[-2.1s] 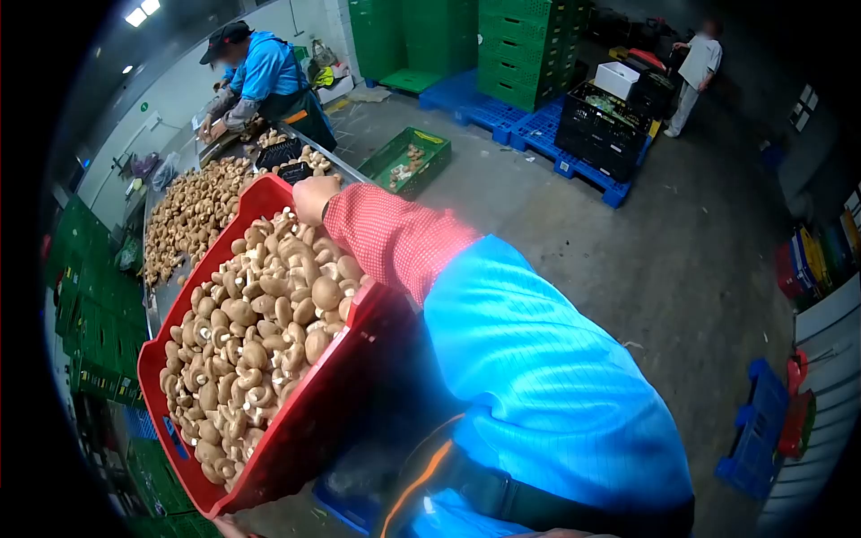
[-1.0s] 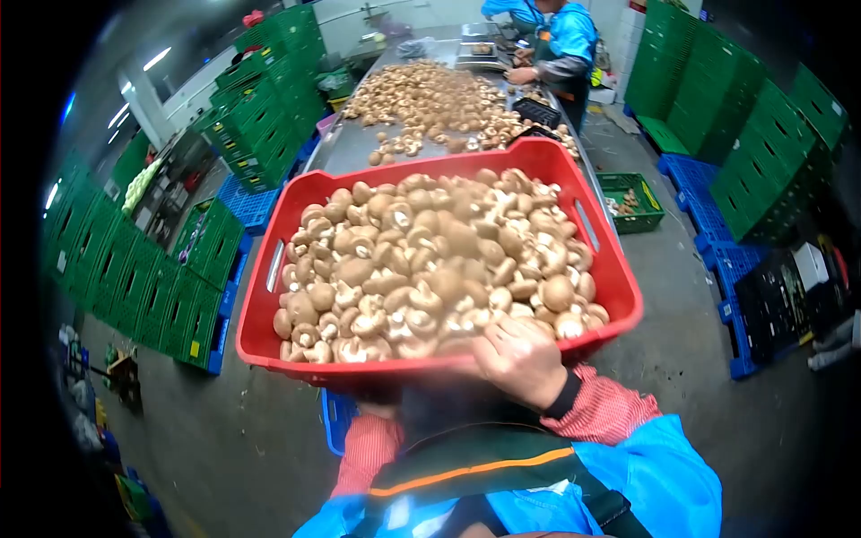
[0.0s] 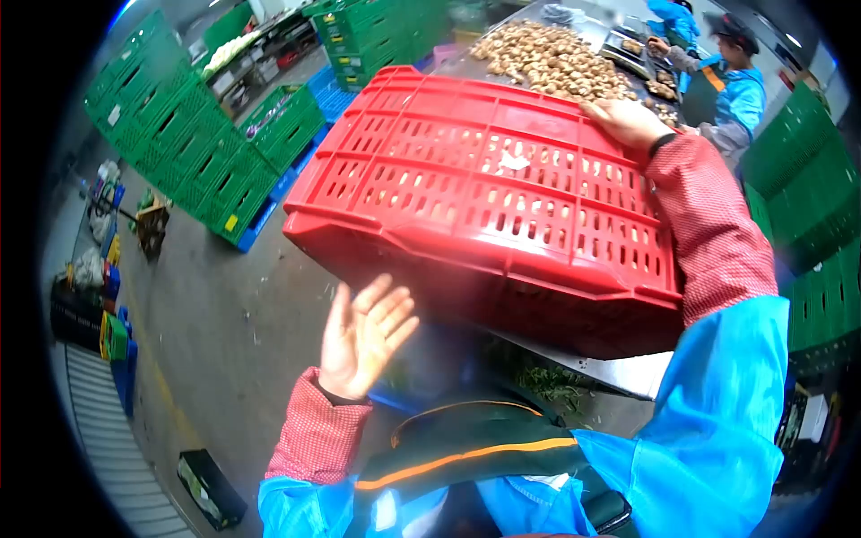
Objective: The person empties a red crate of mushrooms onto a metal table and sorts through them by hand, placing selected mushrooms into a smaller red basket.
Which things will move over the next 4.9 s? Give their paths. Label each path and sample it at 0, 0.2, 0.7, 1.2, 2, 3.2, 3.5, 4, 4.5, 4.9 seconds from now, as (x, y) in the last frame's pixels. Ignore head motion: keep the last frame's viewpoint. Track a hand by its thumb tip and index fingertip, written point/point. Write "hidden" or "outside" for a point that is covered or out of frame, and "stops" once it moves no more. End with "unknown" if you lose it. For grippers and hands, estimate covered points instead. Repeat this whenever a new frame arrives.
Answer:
large red plastic crate: (491, 208) (499, 213) (480, 231) (473, 226) (505, 195) (489, 227) (489, 233) (497, 241) (505, 260) (518, 270)
left hand: (339, 287)/(386, 279) (361, 335)/(390, 335) (299, 438)/(316, 433) (274, 478)/(283, 474) (206, 338)/(214, 340) (267, 185)/(272, 191) (281, 187)/(284, 194) (290, 168)/(294, 174) (318, 149)/(320, 156) (382, 90)/(390, 87)
right hand: (583, 108)/(589, 114) (608, 115)/(595, 103) (368, 199)/(369, 162) (363, 171)/(384, 148) (375, 165)/(393, 148) (333, 164)/(327, 141) (335, 166)/(331, 142) (342, 170)/(339, 144) (353, 192)/(351, 159) (385, 89)/(392, 76)

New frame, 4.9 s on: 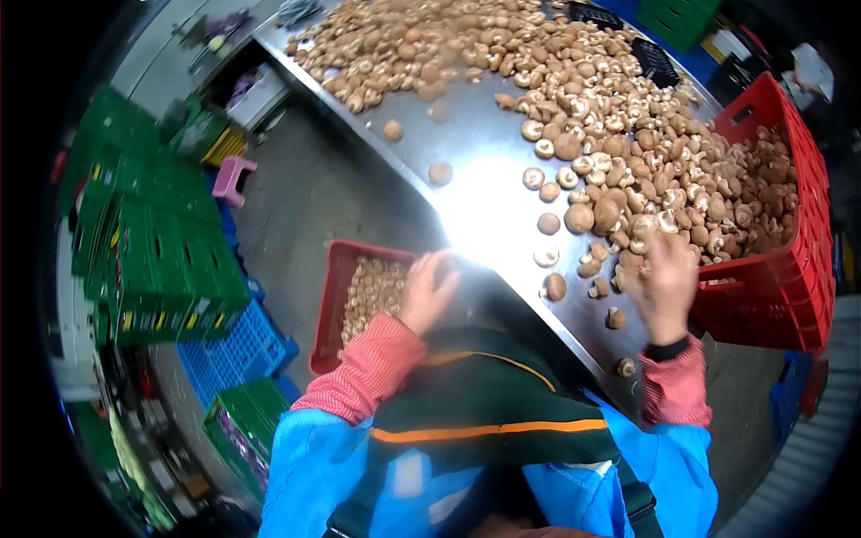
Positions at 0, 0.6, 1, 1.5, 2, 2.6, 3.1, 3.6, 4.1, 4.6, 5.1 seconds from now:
handful of brown mushrooms: hidden hidden hidden (505, 164) (463, 175) (449, 168) (438, 163) (468, 165) (477, 138) (491, 97) (504, 102)
left hand: (456, 276)/(452, 259) (463, 207)/(461, 195) (501, 144)/(519, 159) (507, 140)/(524, 155) (460, 160)/(476, 172) (406, 130)/(425, 140) (439, 132)/(463, 141) (474, 147)/(486, 155) (476, 120)/(491, 130) (473, 70)/(505, 94) (497, 90)/(514, 98)
right hand: (637, 259)/(650, 232) (564, 159)/(576, 136) (532, 148)/(538, 142) (568, 115)/(572, 109) (535, 77)/(542, 76) (473, 99)/(474, 98) (499, 98)/(503, 97) (589, 76)/(609, 71) (512, 58)/(519, 51) (521, 59)/(522, 53) (579, 69)/(598, 60)

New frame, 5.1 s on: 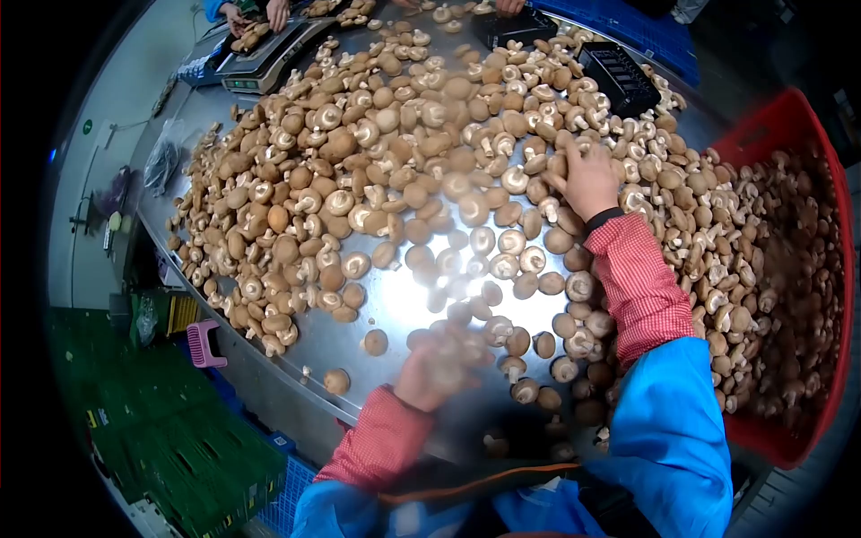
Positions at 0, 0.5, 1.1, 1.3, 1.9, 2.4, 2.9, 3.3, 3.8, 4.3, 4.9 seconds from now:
handful of brown mushrooms: (457, 358) (446, 391) (423, 391) (429, 385) (414, 424) (366, 481) hidden hidden hidden hidden hidden
handful of brown mushrooms: hidden hidden hidden hidden hidden hidden hidden hidden hidden (440, 374) (508, 396)
left hand: (438, 339)/(466, 330) (434, 376)/(463, 366) (401, 367)/(438, 369) (401, 361)/(439, 374) (400, 401)/(429, 405) (341, 468)/(359, 461) (322, 432)/(320, 427) (345, 291)/(327, 269) (393, 259)/(380, 233) (424, 342)/(452, 336) (492, 359)/(533, 368)
right hand: (538, 179)/(562, 147) (410, 281)/(412, 229) (433, 180)/(428, 150) (392, 196)/(393, 178) (412, 282)/(406, 266) (358, 454)/(347, 434) (378, 295)/(376, 280) (401, 251)/(403, 223) (422, 336)/(423, 311) (456, 380)/(457, 352) (547, 338)/(556, 328)

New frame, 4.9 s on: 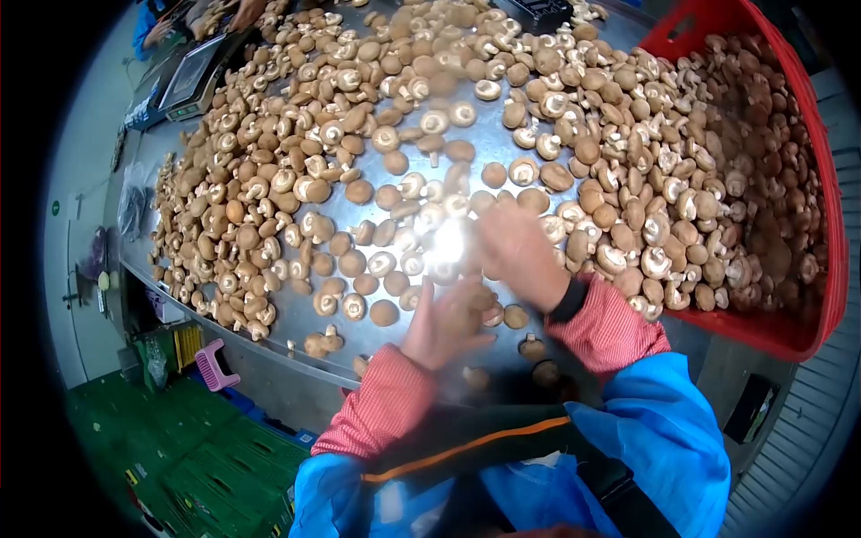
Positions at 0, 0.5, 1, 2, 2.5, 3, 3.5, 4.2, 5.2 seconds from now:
handful of brown mushrooms: (460, 315) (471, 323) (436, 350) hidden hidden hidden hidden hidden hidden
small clump of brown mushrooms: (323, 342) (323, 342) (323, 342) (323, 342) (323, 343) (333, 418) hidden hidden hidden
left hand: (432, 279)/(482, 284) (461, 295)/(499, 304) (425, 331)/(461, 334) (343, 396)/(355, 388) (315, 360)/(301, 340) (329, 422)/(312, 407) (292, 335)/(291, 328) (394, 420)/(387, 422) (511, 350)/(524, 347)
right hand: (479, 246)/(486, 234) (552, 181)/(553, 164) (456, 183)/(442, 159) (373, 358)/(370, 343) (378, 387)/(369, 376) (351, 435)/(338, 423) (389, 418)/(391, 409) (560, 339)/(570, 326) (567, 361)/(582, 353)

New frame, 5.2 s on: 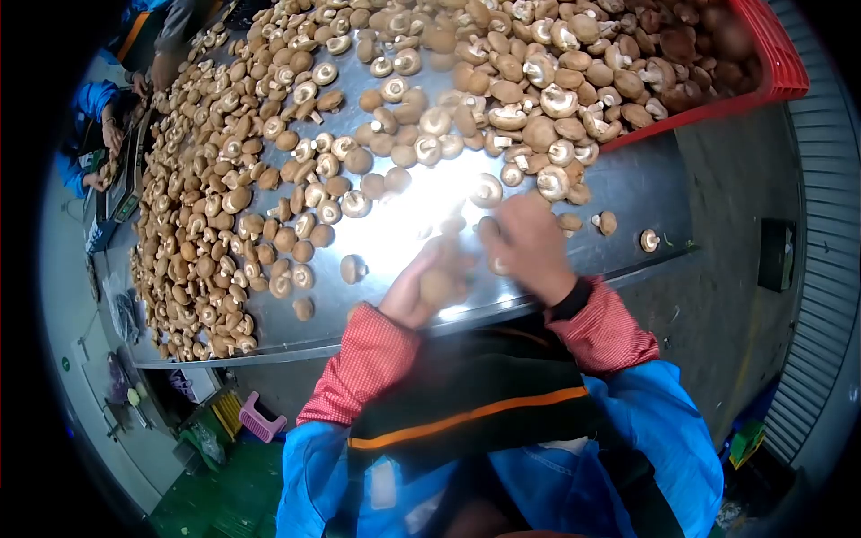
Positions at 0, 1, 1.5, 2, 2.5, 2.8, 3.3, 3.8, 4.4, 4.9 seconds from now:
handful of brown mushrooms: (441, 282) (465, 297) (496, 312) (450, 326) (369, 393) (374, 391) hidden hidden hidden hidden
handful of brown mushrooms: hidden hidden hidden hidden hidden hidden hidden hidden (515, 290) (468, 313)
left hand: (429, 241)/(454, 238) (448, 255)/(485, 269) (481, 281)/(511, 310) (439, 314)/(470, 291) (357, 383)/(374, 360) (384, 405)/(378, 394) (418, 352)/(422, 345) (533, 294)/(545, 264) (485, 269)/(512, 273) (460, 308)/(479, 295)
right hand: (493, 229)/(504, 213) (500, 245)/(506, 217) (557, 183)/(570, 161) (497, 210)/(496, 179) (385, 362)/(364, 331) (375, 399)/(359, 373) (492, 278)/(496, 256) (567, 192)/(580, 174) (542, 283)/(556, 245) (532, 173)/(572, 150)

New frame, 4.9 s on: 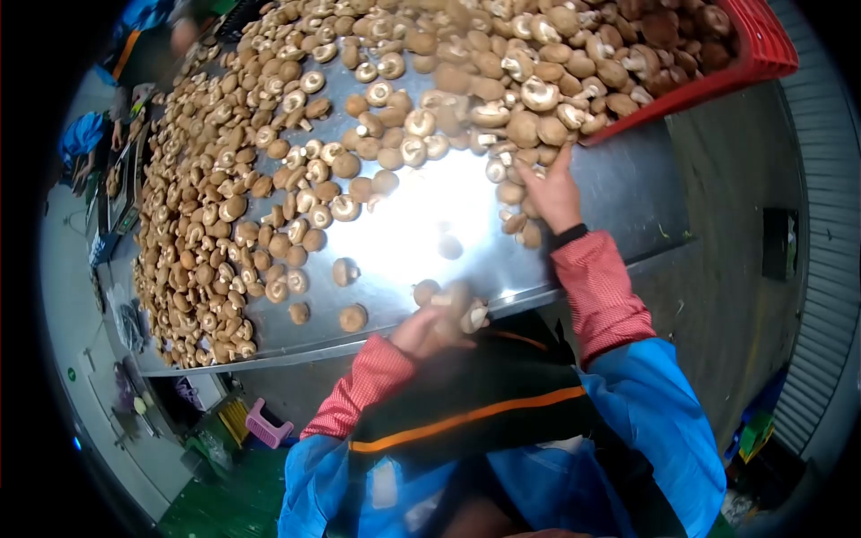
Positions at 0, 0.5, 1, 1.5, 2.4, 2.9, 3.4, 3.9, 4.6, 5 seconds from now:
handful of brown mushrooms: (457, 312) (420, 322) (399, 283) (387, 262) (366, 413) hidden hidden hidden hidden hidden
left hand: (448, 307)/(469, 294) (416, 326)/(427, 299) (379, 277)/(403, 253) (373, 265)/(386, 228) (377, 416)/(377, 399) (433, 408)/(434, 403) (533, 427)/(535, 422) (547, 435)/(546, 433) (540, 432)/(537, 430) (493, 432)/(489, 430)
right hand: (516, 168)/(558, 144) (301, 229)/(303, 165) (396, 140)/(396, 123) (379, 230)/(372, 219) (354, 402)/(327, 392) (385, 352)/(347, 340) (384, 350)/(365, 339) (382, 352)/(355, 344) (386, 344)/(358, 339) (390, 346)/(365, 335)

